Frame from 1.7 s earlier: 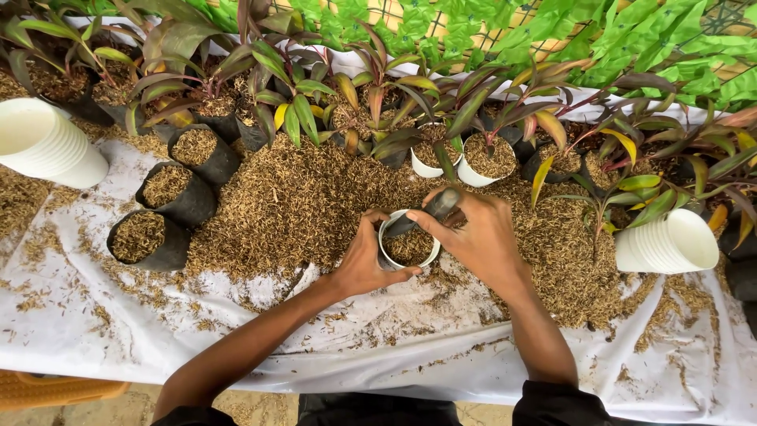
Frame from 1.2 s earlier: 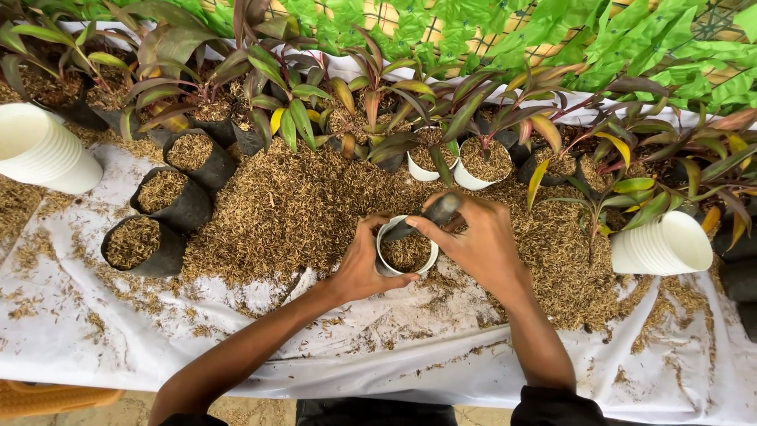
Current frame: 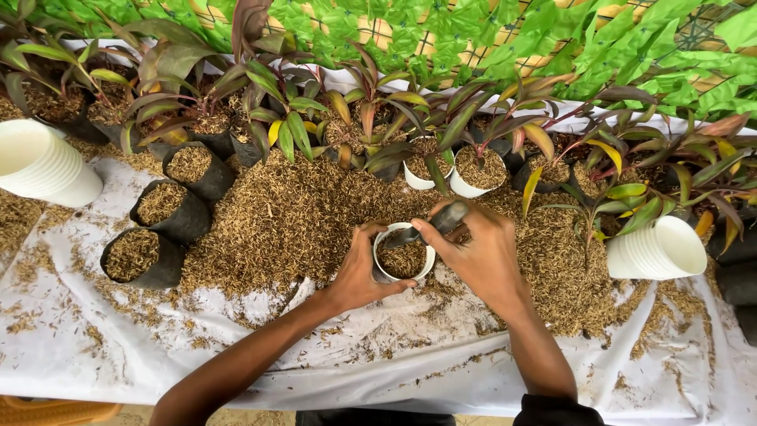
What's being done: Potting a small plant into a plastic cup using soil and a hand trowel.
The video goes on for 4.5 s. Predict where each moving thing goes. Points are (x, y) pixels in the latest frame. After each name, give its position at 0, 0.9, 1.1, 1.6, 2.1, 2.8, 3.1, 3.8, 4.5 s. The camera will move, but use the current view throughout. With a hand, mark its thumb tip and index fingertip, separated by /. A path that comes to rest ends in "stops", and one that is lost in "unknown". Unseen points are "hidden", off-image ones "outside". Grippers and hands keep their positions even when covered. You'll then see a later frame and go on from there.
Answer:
black hand trowel: (426, 227) (444, 220) (439, 224) (437, 238) (439, 238) (440, 243) (436, 244) (433, 241) (438, 236)
left hand: (411, 286)/(387, 230) (407, 283)/(391, 230) (408, 281)/(386, 234) (402, 291)/(380, 247) (405, 293)/(393, 251) (404, 292)/(394, 257) (404, 292)/(395, 258) (405, 292)/(393, 244) (403, 292)/(393, 246)
right hand: (420, 228)/(433, 219) (445, 214)/(456, 208) (434, 224)/(441, 215) (430, 241)/(438, 234) (432, 235)/(440, 224) (435, 236)/(444, 229) (428, 237)/(437, 228) (429, 236)/(433, 224) (436, 231)/(444, 225)

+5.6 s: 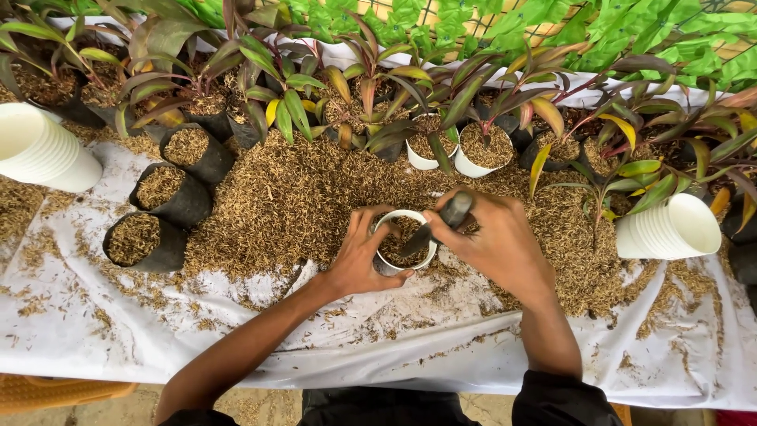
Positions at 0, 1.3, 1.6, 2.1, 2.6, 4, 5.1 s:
black hand trowel: (434, 226) (495, 186) (491, 189) (456, 179) (389, 188) (480, 224) (458, 235)
left hand: (407, 274)/(398, 239) (411, 278)/(413, 250) (412, 279)/(417, 248) (411, 278)/(411, 255) (415, 278)/(416, 246) (401, 279)/(395, 213) (402, 279)/(401, 216)
right hand: (431, 226)/(439, 219) (501, 173)/(517, 153) (506, 187)/(516, 177) (478, 179)/(488, 174) (397, 203)/(413, 205) (504, 242)/(491, 229) (491, 249)/(471, 229)

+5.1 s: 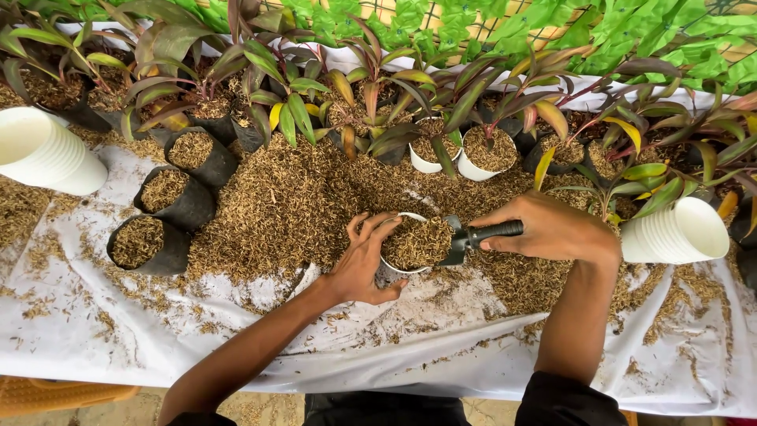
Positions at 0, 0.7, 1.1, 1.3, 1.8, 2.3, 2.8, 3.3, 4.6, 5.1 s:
black hand trowel: (459, 239) (460, 238) (463, 238) (466, 239) (464, 239) (456, 241) (454, 236) (462, 230) (466, 213) (466, 218)
right hand: (492, 253)/(472, 233) (489, 250)/(476, 236) (490, 245)/(479, 233) (492, 247)/(478, 232) (489, 248)/(477, 233) (481, 250)/(470, 238) (480, 245)/(475, 238) (487, 233)/(471, 220) (468, 222)/(471, 214) (461, 225)/(470, 222)

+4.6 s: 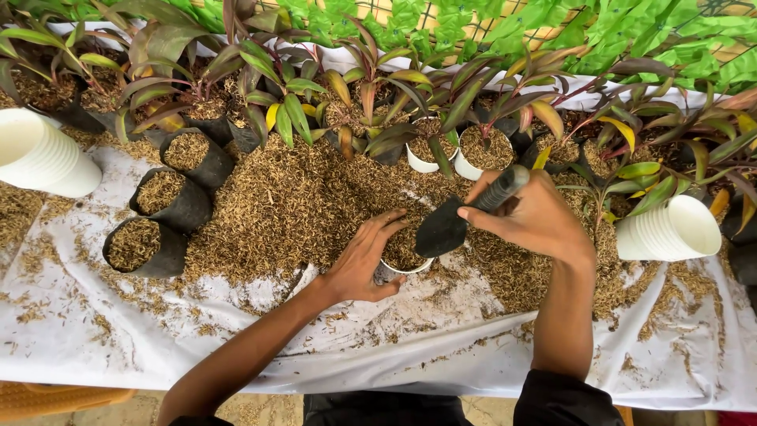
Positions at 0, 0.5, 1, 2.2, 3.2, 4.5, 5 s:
black hand trowel: (466, 213) (466, 218) (454, 221) (452, 214) (456, 213) (442, 172) (419, 190)
left hand: (402, 281)/(409, 223) (402, 281)/(409, 230) (404, 278)/(403, 247) (401, 278)/(404, 224) (401, 275)/(403, 231) (407, 278)/(394, 221) (407, 277)/(392, 223)
right hand: (468, 222)/(471, 214) (461, 225)/(470, 222) (453, 228)/(457, 219) (457, 224)/(455, 213) (455, 211)/(458, 202) (448, 183)/(448, 173) (445, 202)/(439, 190)

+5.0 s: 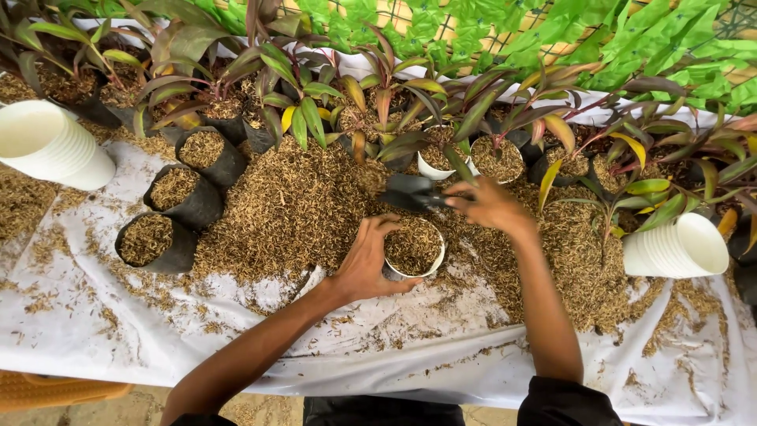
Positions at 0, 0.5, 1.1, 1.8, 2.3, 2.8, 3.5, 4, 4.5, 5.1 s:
black hand trowel: (431, 196) (441, 193) (482, 211) (454, 218) (459, 215) (458, 217) (456, 209) (447, 213) (459, 213) (451, 212)
left hand: (416, 282)/(402, 227) (416, 279)/(398, 224) (413, 276)/(399, 222) (418, 275)/(403, 238) (417, 274)/(401, 242) (417, 275)/(402, 239) (410, 276)/(397, 228) (414, 275)/(400, 235) (403, 273)/(402, 243) (399, 269)/(402, 240)
right hand: (455, 209)/(450, 197) (487, 198)/(470, 190) (530, 205)/(506, 190) (445, 216)/(455, 218) (457, 206)/(468, 215) (459, 215)/(465, 217) (451, 200)/(460, 207) (436, 202)/(452, 217) (454, 203)/(466, 206) (459, 207)/(466, 198)

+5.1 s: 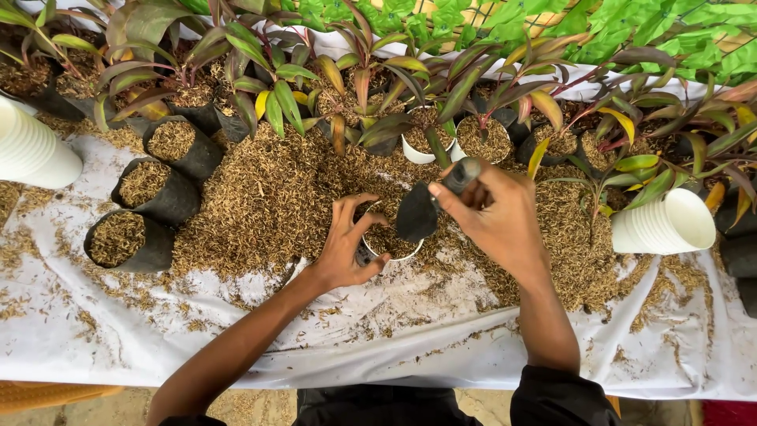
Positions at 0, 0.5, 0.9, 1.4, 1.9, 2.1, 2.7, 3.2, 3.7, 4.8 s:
black hand trowel: (434, 198) (438, 193) (423, 201) (432, 195) (427, 197) (431, 198) (430, 196) (430, 195) (492, 194) (514, 218)
left hand: (385, 258)/(387, 227) (390, 261)/(388, 233) (391, 261)/(386, 236) (389, 259)/(385, 237) (387, 258)/(385, 227) (387, 258)/(383, 227) (388, 258)/(382, 236) (387, 258)/(385, 233) (362, 188)/(354, 176) (341, 113)/(337, 107)
right hand: (442, 193)/(449, 182) (449, 181)/(454, 172) (425, 205)/(432, 194) (439, 193)/(447, 177) (436, 195)/(439, 183) (436, 197)/(440, 182) (439, 194)/(447, 194) (436, 194)/(442, 192) (505, 178)/(510, 175) (508, 195)/(532, 209)

